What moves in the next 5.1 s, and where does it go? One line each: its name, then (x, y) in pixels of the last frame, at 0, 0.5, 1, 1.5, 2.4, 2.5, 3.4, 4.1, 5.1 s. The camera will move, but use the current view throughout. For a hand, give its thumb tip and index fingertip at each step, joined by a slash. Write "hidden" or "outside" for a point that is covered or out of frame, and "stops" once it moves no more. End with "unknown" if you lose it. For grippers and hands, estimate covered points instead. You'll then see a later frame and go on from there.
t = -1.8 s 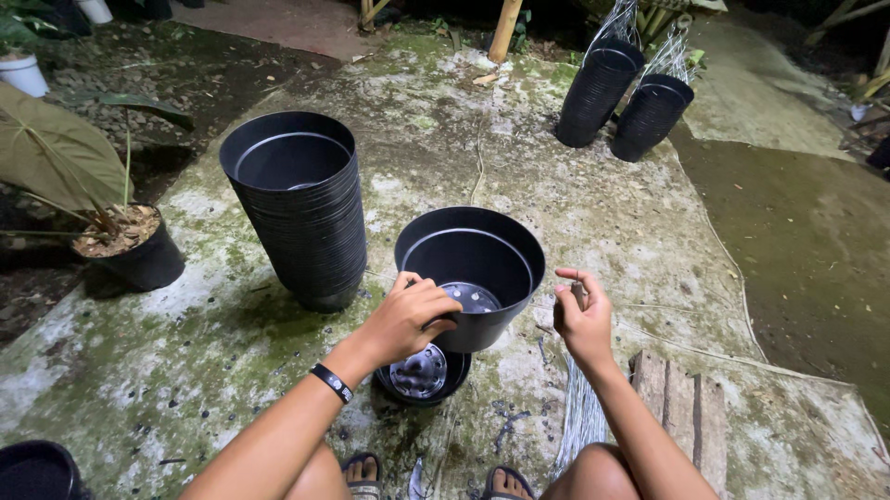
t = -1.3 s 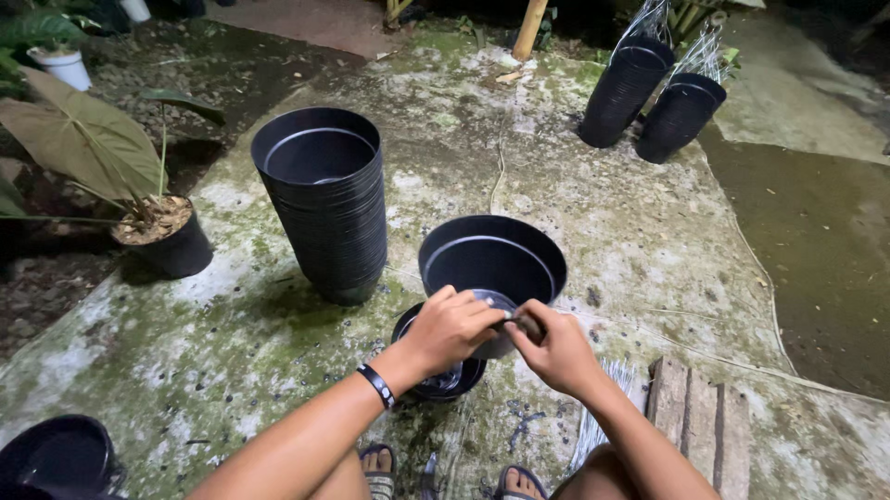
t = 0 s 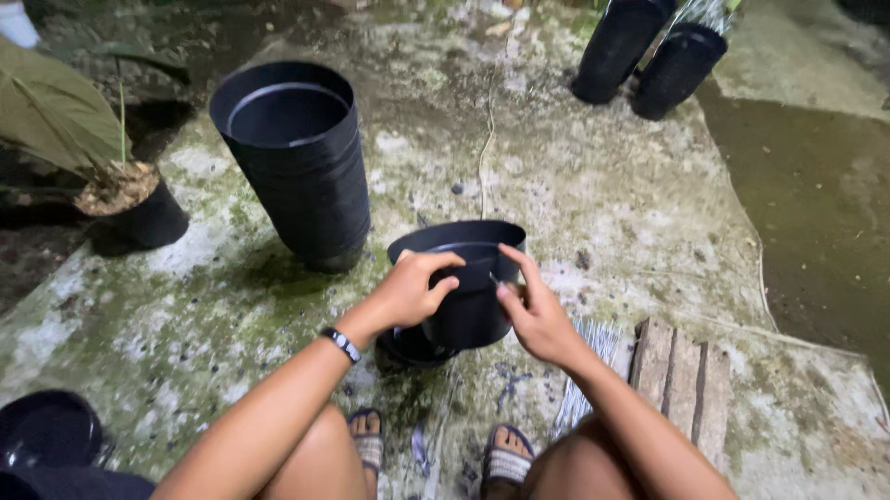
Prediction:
black plastic plant pot: (460, 281) (464, 272) (458, 269) (445, 206) (455, 188) (458, 186) (455, 217) (450, 209) (447, 219)
small pointed metal tool: (495, 282) (491, 272) (489, 272) (486, 266) (490, 261) (491, 261) (488, 263) (486, 264) hidden
left hand: (457, 284)/(461, 265) (461, 280)/(465, 263) (465, 283)/(465, 265) (468, 270)/(469, 275) stops
right hand: (501, 293)/(501, 250) (495, 279)/(493, 246) (491, 280)/(491, 255) (488, 273)/(486, 260) (493, 268)/(499, 255) (496, 269)/(502, 254) (492, 269)/(485, 278) (489, 271)/(492, 277) (487, 275)/(500, 272)

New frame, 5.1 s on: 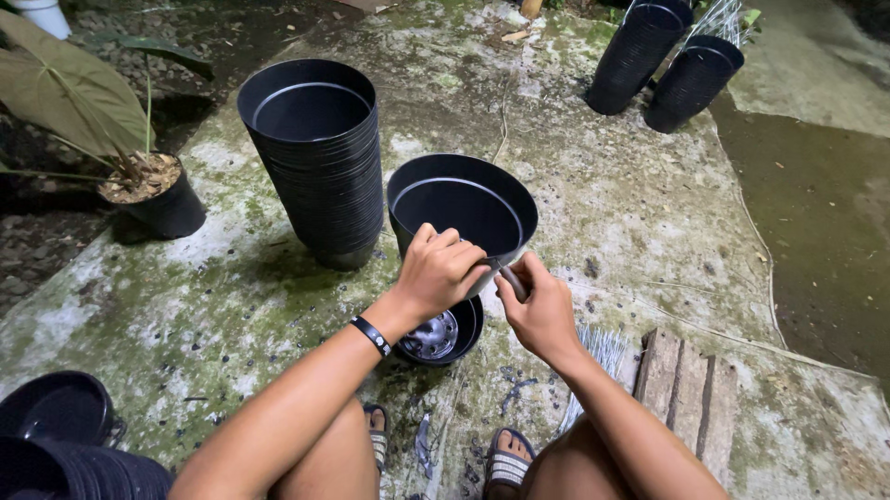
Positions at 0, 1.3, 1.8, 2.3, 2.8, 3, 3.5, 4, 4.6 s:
black plastic plant pot: (462, 222) (469, 242) (512, 299) (445, 261) (471, 262) (469, 262) (464, 272) (460, 270) (455, 256)
left hand: (487, 270)/(475, 263) (492, 287)/(484, 275) (421, 318)/(437, 303) (463, 312)/(459, 302) (482, 301)/(475, 283) (481, 300)/(471, 284) (478, 288)/(475, 273) (481, 282)/(474, 266) (479, 278)/(475, 270)
right hand: (499, 279)/(511, 277) (498, 286)/(503, 275) (591, 300)/(593, 300) (527, 312)/(527, 273) (500, 297)/(511, 283) (498, 297)/(506, 281) (508, 287)/(506, 253) (494, 285)/(492, 248) (493, 286)/(490, 252)

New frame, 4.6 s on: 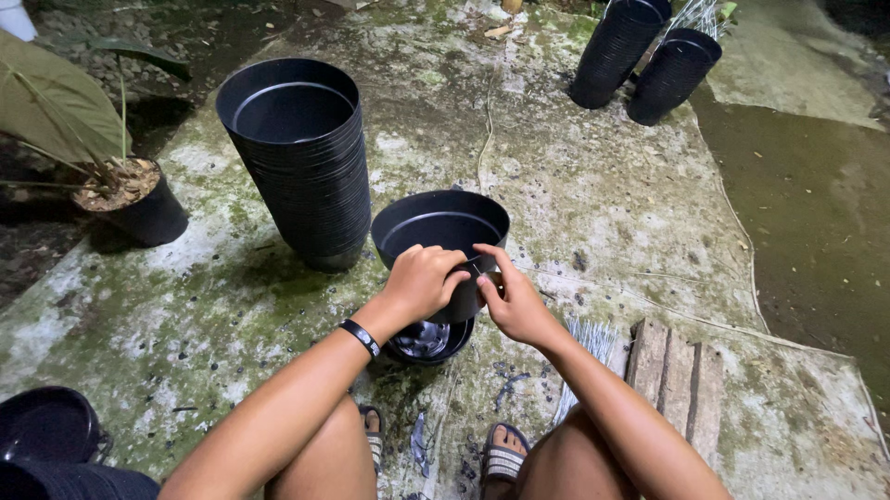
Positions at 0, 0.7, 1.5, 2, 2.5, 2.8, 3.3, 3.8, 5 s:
black plastic plant pot: (441, 253) (440, 208) (447, 190) (458, 205) (479, 263) (487, 253) (484, 253) (431, 228) (466, 222)
left hand: (466, 274)/(461, 266) (468, 272)/(469, 273) (473, 272)/(473, 272) (480, 277)/(474, 257) (423, 299)/(421, 278) (434, 283)/(438, 285) (441, 295)/(439, 282) (429, 283)/(423, 268) (466, 281)/(462, 263)
right hand: (479, 281)/(476, 248) (482, 276)/(487, 255) (487, 270)/(496, 256) (497, 266)/(505, 249) (550, 289)/(552, 286) (561, 293)/(558, 300) (559, 287)/(563, 283) (562, 294)/(556, 265) (488, 284)/(489, 256)

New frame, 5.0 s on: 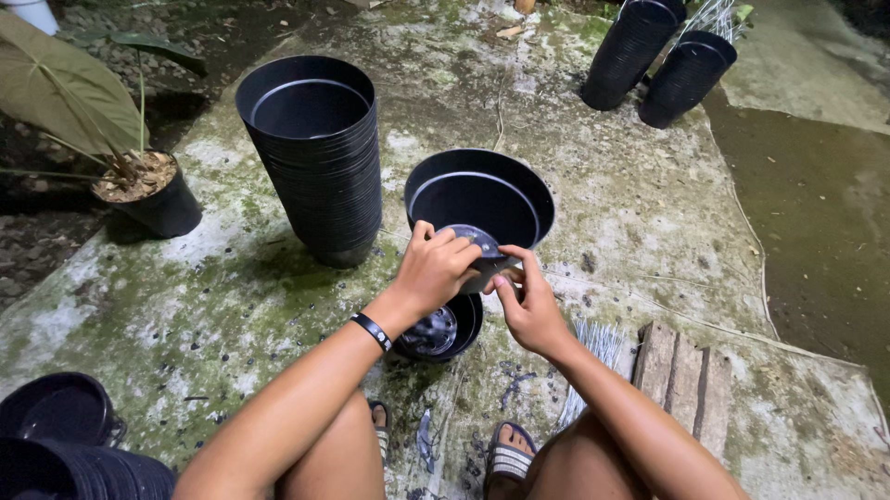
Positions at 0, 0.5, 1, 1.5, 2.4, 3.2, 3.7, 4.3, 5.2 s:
black plastic plant pot: (478, 218) (478, 230) (475, 238) (473, 227) (479, 205) (487, 190) (492, 177) (483, 172) (501, 175)
left hand: (477, 277)/(474, 259) (469, 272)/(468, 253) (471, 277)/(467, 257) (469, 276)/(475, 259) (464, 271)/(465, 248) (463, 266)/(476, 265) (458, 258)/(466, 258) (449, 250)/(459, 252) (436, 240)/(448, 239)
right hand: (498, 281)/(500, 253) (502, 275)/(508, 240) (498, 274)/(507, 241) (496, 276)/(505, 243) (508, 269)/(516, 249) (540, 265)/(560, 235) (531, 267)/(551, 237) (523, 271)/(540, 238) (485, 281)/(487, 256)

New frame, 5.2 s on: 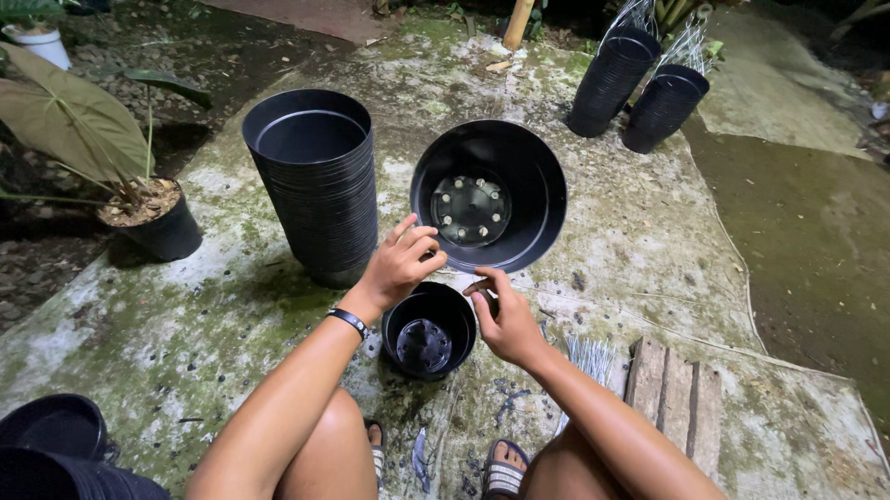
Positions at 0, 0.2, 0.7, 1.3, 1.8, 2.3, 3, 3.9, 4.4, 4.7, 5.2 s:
black plastic plant pot: (487, 197) (480, 188) (481, 181) (457, 175) (460, 181) (465, 183) (464, 184) (464, 186) (454, 228) (452, 243) (451, 242)
left hand: (428, 259)/(440, 257) (430, 255)/(441, 251) (437, 255)/(448, 241) (437, 254)/(450, 247) (441, 256)/(454, 249) (447, 262)/(460, 252) (444, 259)/(460, 251) (440, 258)/(454, 252) (442, 269)/(450, 255) stops
right hand: (475, 296)/(477, 272) (475, 280)/(480, 263) (461, 268)/(463, 253) (466, 286)/(481, 251) (467, 281)/(485, 245) (467, 275)/(482, 244) (466, 273)/(481, 243) (467, 273)/(478, 245) (465, 271)/(473, 245) stops

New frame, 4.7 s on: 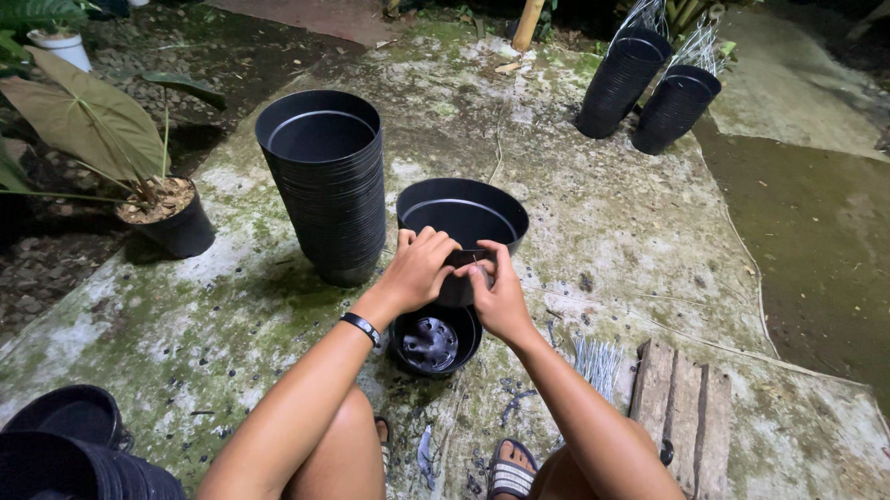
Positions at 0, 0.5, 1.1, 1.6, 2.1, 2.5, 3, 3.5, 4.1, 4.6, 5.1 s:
black plastic plant pot: (462, 239) (460, 238) (448, 251) (449, 215) (452, 204) (455, 201) (528, 212) (598, 258) (528, 293) (537, 284) (530, 303)
left hand: (449, 269)/(457, 253) (450, 269)/(456, 253) (457, 268)/(459, 255) (460, 269)/(463, 267) (459, 262)/(470, 255) (464, 259)/(469, 255) (548, 260)/(545, 254) (597, 296)/(590, 289) (520, 350)/(524, 325) (439, 392)/(444, 376) (435, 367)/(437, 370)
right hand: (473, 268)/(477, 245) (472, 268)/(476, 244) (471, 270)/(475, 255) (472, 274)/(480, 262) (474, 266)/(485, 256) (479, 264)/(498, 241) (556, 253)/(554, 264) (607, 296)/(605, 309) (588, 307)/(589, 295) (558, 303)/(556, 297) (542, 309)/(540, 301)

